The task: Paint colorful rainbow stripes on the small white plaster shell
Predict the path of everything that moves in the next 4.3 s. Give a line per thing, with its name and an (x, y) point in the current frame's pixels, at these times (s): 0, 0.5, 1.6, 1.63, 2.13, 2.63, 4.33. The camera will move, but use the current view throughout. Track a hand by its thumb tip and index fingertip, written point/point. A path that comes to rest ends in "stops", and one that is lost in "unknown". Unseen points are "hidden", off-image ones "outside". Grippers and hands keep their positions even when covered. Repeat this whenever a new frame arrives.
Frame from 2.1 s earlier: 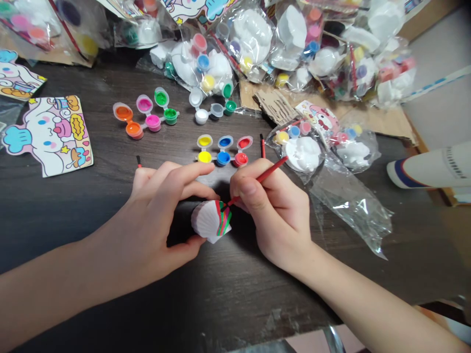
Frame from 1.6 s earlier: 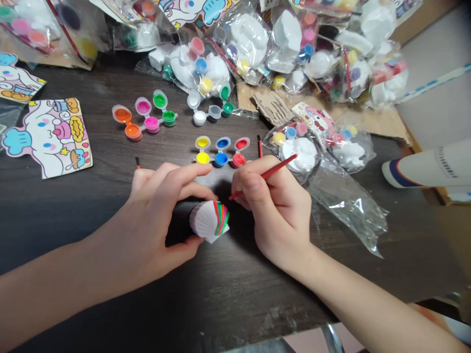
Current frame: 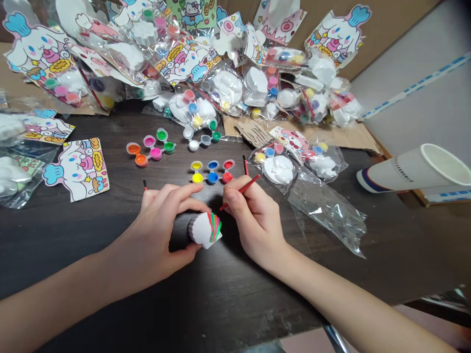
small white plaster shell with painted stripes: (206, 229) (206, 229) (206, 229) (206, 229) (206, 230) (206, 230) (201, 221)
left hand: (189, 232)/(208, 197) (190, 233)/(209, 197) (193, 232)/(210, 194) (194, 232)/(211, 194) (194, 233)/(213, 194) (193, 232)/(210, 196) (190, 226)/(197, 182)

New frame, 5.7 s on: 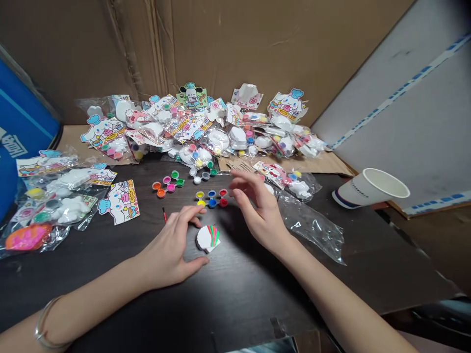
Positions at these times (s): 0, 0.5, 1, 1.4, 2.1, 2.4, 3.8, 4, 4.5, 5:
left hand: (201, 251)/(206, 209) (189, 238)/(203, 208) (179, 217)/(183, 198) (178, 214)/(184, 198) (159, 186)/(147, 172) (165, 195)/(151, 173) (133, 176)/(137, 170) (133, 177)/(139, 172) (142, 179)/(140, 168) (134, 182)/(151, 163)
right hand: (235, 191)/(224, 180) (245, 189)/(226, 177) (254, 189)/(232, 208) (255, 190)/(235, 211) (262, 173)/(250, 173) (256, 174)/(246, 174) (263, 180)/(250, 185) (264, 183)/(256, 193) (279, 171)/(267, 157) (283, 171)/(276, 151)

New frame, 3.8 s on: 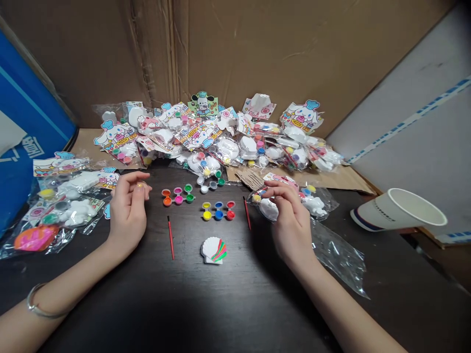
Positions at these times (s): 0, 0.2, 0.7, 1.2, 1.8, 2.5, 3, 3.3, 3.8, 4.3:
thin red paintbrush: (247, 213) (247, 213) (247, 213) (247, 213) (247, 210) (244, 206) (240, 202) (230, 208) stops
left hand: (141, 183)/(145, 176) (141, 183)/(147, 178) (150, 186)/(148, 174) (142, 188)/(160, 171) (144, 184)/(147, 157) (172, 214)/(187, 201) (200, 243)/(203, 214) (202, 246)/(206, 217) (207, 253)/(207, 220) (201, 256)/(208, 222)
right hand: (276, 195)/(262, 198) (277, 198)/(268, 208) (294, 187)/(280, 170) (299, 187)/(291, 164) (247, 213)/(255, 219) (276, 199)/(272, 198) (236, 195)/(237, 207) (235, 201)/(239, 207) (229, 204)/(232, 209) (228, 205)/(231, 210)

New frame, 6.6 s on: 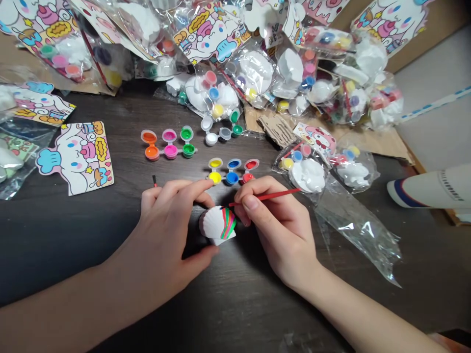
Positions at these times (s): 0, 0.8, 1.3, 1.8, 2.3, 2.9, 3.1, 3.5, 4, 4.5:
right hand: (243, 195)/(242, 209) (242, 195)/(242, 209) (240, 197)/(241, 212) (238, 196)/(241, 211) (242, 195)/(242, 209) (242, 195)/(240, 209) (240, 195)/(240, 209) (240, 195)/(239, 211) (240, 199)/(241, 216) (240, 200)/(241, 218)

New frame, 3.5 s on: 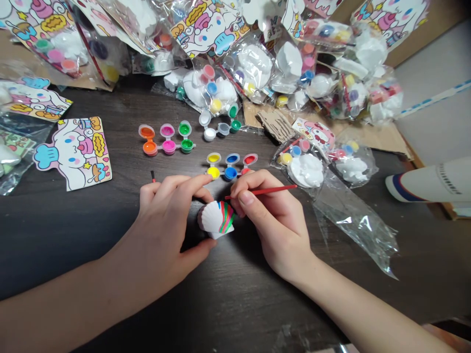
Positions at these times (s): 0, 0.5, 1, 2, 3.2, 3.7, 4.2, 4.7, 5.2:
thin red paintbrush: (260, 192) (260, 194) (261, 196) (261, 197) (262, 200) (270, 195) (266, 195) stops
right hand: (238, 189)/(237, 205) (238, 193)/(239, 209) (237, 193)/(239, 211) (237, 197)/(239, 215) (238, 201)/(241, 220) (248, 193)/(247, 210) (245, 193)/(244, 212) (240, 195)/(242, 213) (240, 196)/(240, 217)

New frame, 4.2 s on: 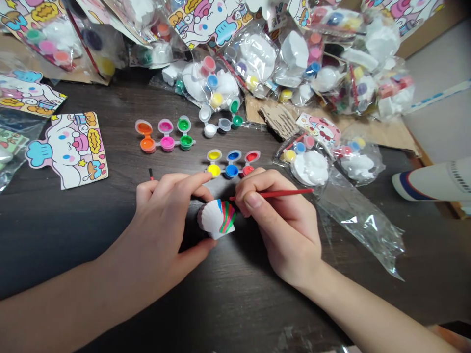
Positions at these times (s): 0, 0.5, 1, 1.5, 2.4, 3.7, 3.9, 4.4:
thin red paintbrush: (269, 194) (268, 196) (270, 198) (271, 200) (267, 196) (280, 198) (295, 168) (274, 169)
left hand: (204, 225)/(218, 182) (205, 225)/(219, 182) (204, 226)/(220, 182) (205, 226)/(219, 181) (199, 226)/(213, 182) (200, 224)/(210, 180) (199, 224)/(211, 181) (195, 223)/(212, 181)
right hand: (246, 192)/(246, 212) (242, 194)/(243, 213) (241, 195)/(241, 218) (239, 198)/(240, 221) (239, 195)/(239, 215) (253, 190)/(246, 207) (269, 160)/(263, 168) (251, 163)/(245, 177)

